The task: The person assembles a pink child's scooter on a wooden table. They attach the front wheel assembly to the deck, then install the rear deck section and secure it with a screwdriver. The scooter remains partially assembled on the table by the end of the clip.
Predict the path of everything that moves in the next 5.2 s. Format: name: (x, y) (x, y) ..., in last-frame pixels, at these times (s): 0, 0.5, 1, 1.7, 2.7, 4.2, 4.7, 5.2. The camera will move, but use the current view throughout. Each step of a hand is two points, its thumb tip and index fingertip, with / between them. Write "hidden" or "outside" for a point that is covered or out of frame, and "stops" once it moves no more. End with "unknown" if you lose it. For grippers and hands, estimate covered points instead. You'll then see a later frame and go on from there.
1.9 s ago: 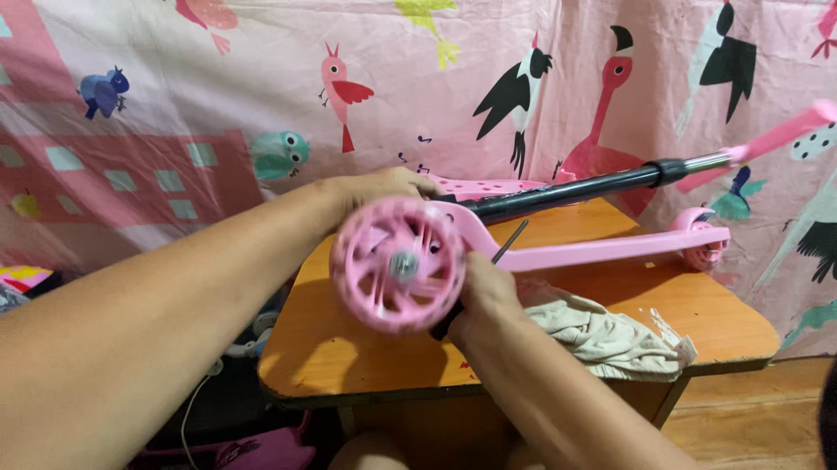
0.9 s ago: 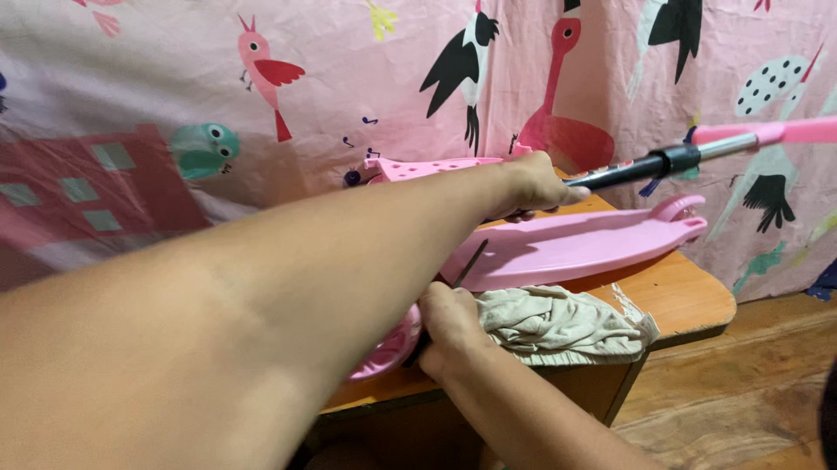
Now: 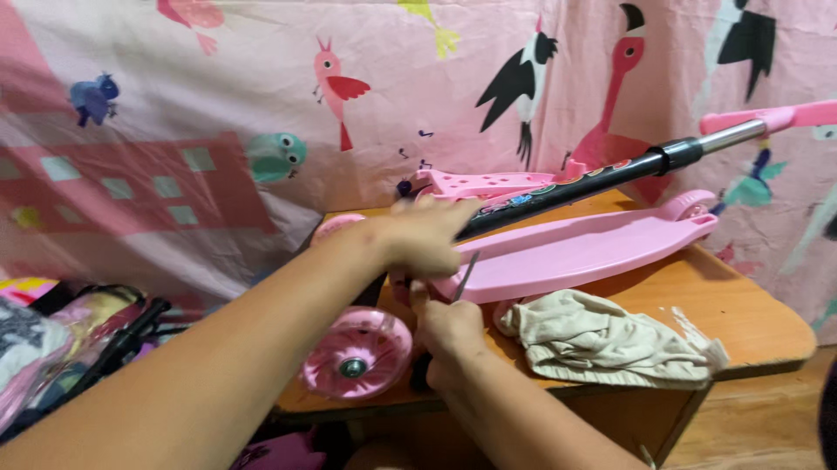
black-handled screwdriver: (447, 320) (454, 323) (465, 327) (587, 251) (590, 311) hidden hidden hidden
left hand: (459, 274)/(475, 204) (410, 297)/(407, 229) (419, 305)/(409, 227) (422, 296)/(405, 229) (424, 298)/(408, 227) (458, 288)/(445, 234) (474, 283)/(462, 238) (469, 281)/(459, 232)
right hand: (415, 279)/(409, 299) (420, 289)/(420, 291) (427, 308)/(430, 305) (579, 265)/(572, 242) (569, 312)/(563, 301) (474, 167)/(512, 127) (465, 187)/(469, 158) (461, 197)/(476, 157)

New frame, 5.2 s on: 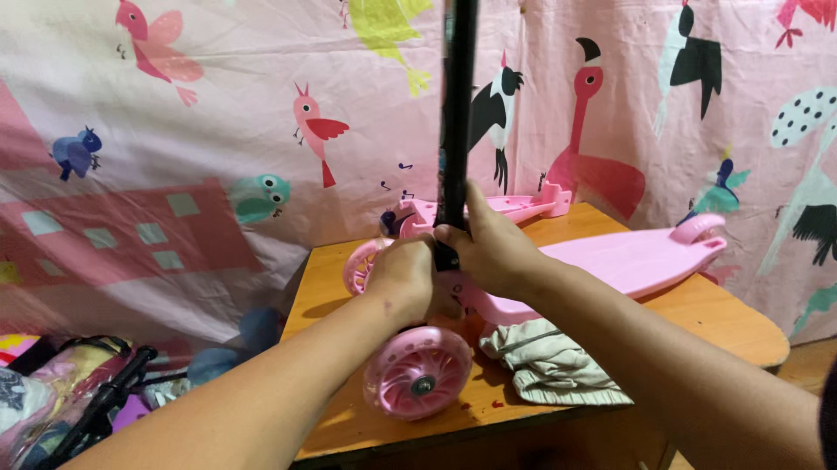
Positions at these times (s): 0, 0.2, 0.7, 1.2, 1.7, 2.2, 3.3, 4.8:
pink child's scooter: (504, 303) (485, 301) (464, 311) (477, 273) (479, 286) (489, 293) (549, 304) (503, 301)
black-handled screwdriver: hidden hidden (598, 325) (598, 325) (588, 335) (589, 335) (668, 346) (653, 274)
left hand: (454, 311)/(441, 263) (437, 315)/(420, 264) (397, 333)/(378, 282) (403, 332)/(390, 276) (403, 334)/(383, 295) (420, 315)/(400, 285) (462, 313)/(445, 277) (400, 338)/(411, 327)
right hand: (440, 230)/(452, 190) (413, 232)/(430, 189) (414, 260)/(388, 216) (429, 289)/(384, 226) (595, 327)/(584, 306) (600, 339)/(598, 312) (662, 343)/(673, 305) (617, 240)/(612, 210)

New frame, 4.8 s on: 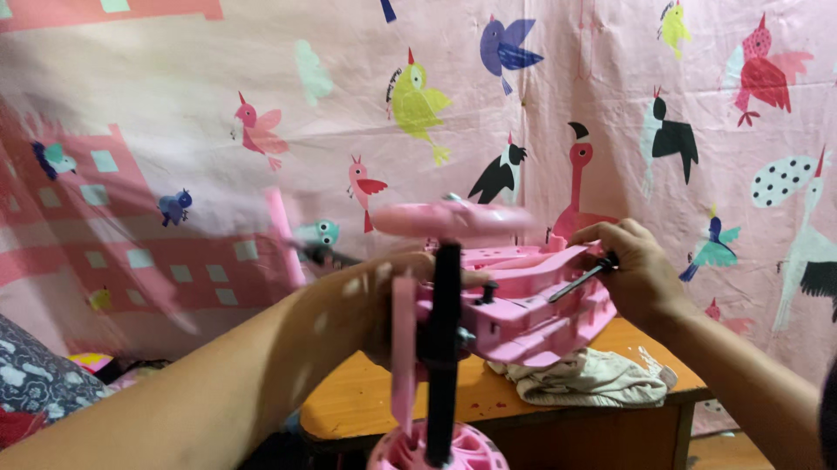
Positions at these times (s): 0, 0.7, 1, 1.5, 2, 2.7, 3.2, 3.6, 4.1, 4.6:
pink child's scooter: (504, 313) (484, 322) (488, 325) stops
black-handled screwdriver: (591, 273) (540, 279) (559, 295) (528, 309) (531, 301) (554, 380) (549, 381) stops
left hand: (423, 343)/(432, 341) (441, 350)/(453, 347) (431, 343)/(446, 342) (431, 332)/(448, 328) (429, 318)/(452, 317) (438, 337)/(455, 327) (420, 308)/(449, 315) (435, 340)/(452, 323) (434, 341)/(453, 323) (438, 330)/(453, 331)
right hand: (585, 264)/(578, 241) (519, 280)/(535, 275) (533, 310)/(537, 323) (486, 354)/(495, 317) (519, 339)/(515, 328) (560, 405)/(545, 374) (553, 406)/(539, 376) (544, 399)/(537, 372) (553, 406)/(541, 380) (550, 395)/(546, 380)

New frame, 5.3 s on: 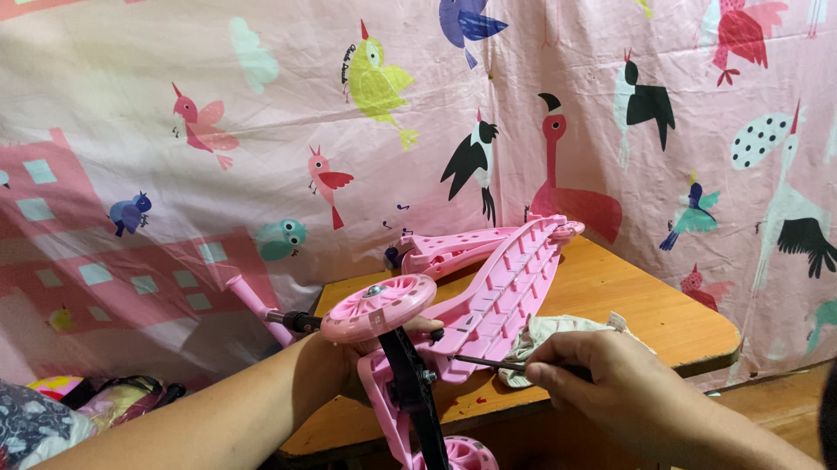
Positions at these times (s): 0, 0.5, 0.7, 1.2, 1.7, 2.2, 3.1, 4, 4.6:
pink child's scooter: (467, 319) (468, 315) (469, 317) (470, 312) (470, 311) (470, 304) (461, 287) (462, 289) (471, 292)
black-handled screwdriver: (526, 368) (531, 359) (529, 362) (531, 361) (538, 340) (538, 328) (529, 310) (526, 309) (531, 301)
left hand: (398, 306)/(421, 301) (404, 323)/(424, 316) (406, 321)/(427, 311) (436, 312)/(438, 322) (441, 308)/(441, 322) (442, 304)/(443, 321) (428, 273)/(433, 284) stops
right hand: (533, 375)/(539, 387) (531, 375)/(532, 367) (528, 366)/(542, 380) (532, 379)/(545, 365) (540, 350)/(548, 336) (544, 337)/(556, 321) (535, 308)/(544, 300) (521, 296)/(557, 315) (537, 301)/(564, 294)

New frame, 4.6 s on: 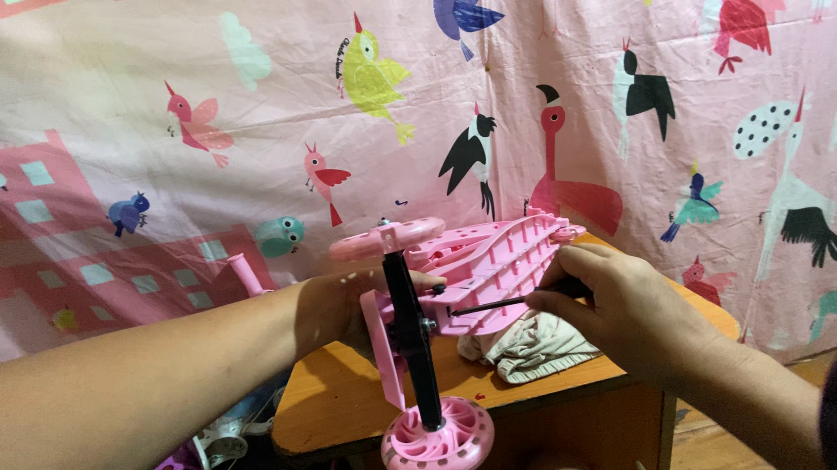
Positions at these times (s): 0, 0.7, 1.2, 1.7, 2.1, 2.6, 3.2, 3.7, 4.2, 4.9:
black-handled screwdriver: (526, 299) (525, 330) (523, 334) (516, 338) (512, 331) (510, 330) (504, 329) (512, 322) (504, 330) (497, 335)
left hand: (422, 269)/(435, 281) (426, 283)/(429, 273) (432, 292)/(440, 293) (434, 292)/(438, 290) (417, 272)/(421, 245) (431, 295)/(430, 298) (434, 294)/(432, 300) (434, 275)/(431, 283) (432, 300)/(427, 312) (433, 296)/(427, 312)
right hand: (532, 299)/(559, 291) (534, 328)/(555, 344) (513, 340)/(530, 326) (515, 326)/(521, 344) (505, 340)/(518, 332) (506, 314)/(516, 331) (506, 326)/(517, 333) (506, 330)/(518, 321) (497, 320)/(504, 334) (498, 342)/(506, 350)

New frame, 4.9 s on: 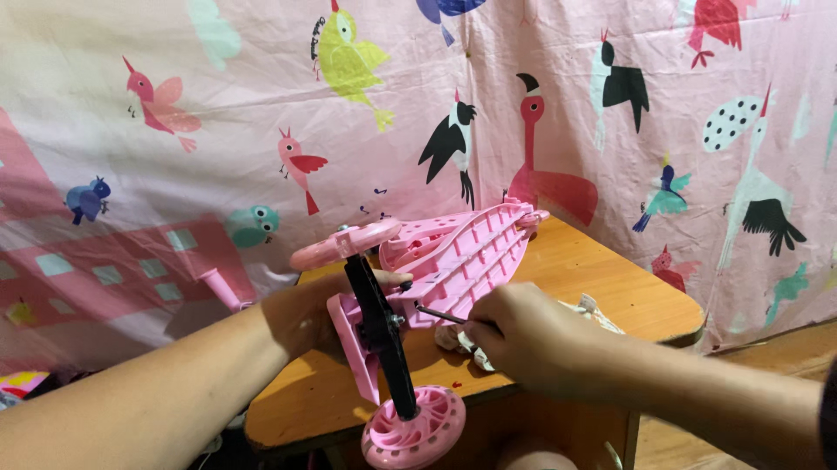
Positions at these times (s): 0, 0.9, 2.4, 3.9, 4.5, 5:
pink child's scooter: (433, 282) (434, 281) (433, 279) (430, 277) (426, 292) (420, 302)
black-handled screwdriver: (473, 324) (469, 325) (480, 310) (503, 322) (557, 299) (544, 295)
left hand: (410, 285)/(403, 301) (408, 280)/(399, 301) (406, 249)/(406, 270) (403, 250)/(404, 266) (399, 262)/(401, 273) (373, 299)/(372, 305)
right hand: (474, 331)/(482, 338) (464, 319)/(469, 337) (477, 319)/(464, 316) (494, 312)/(488, 328) (552, 298)/(548, 314) (509, 313)/(535, 305)

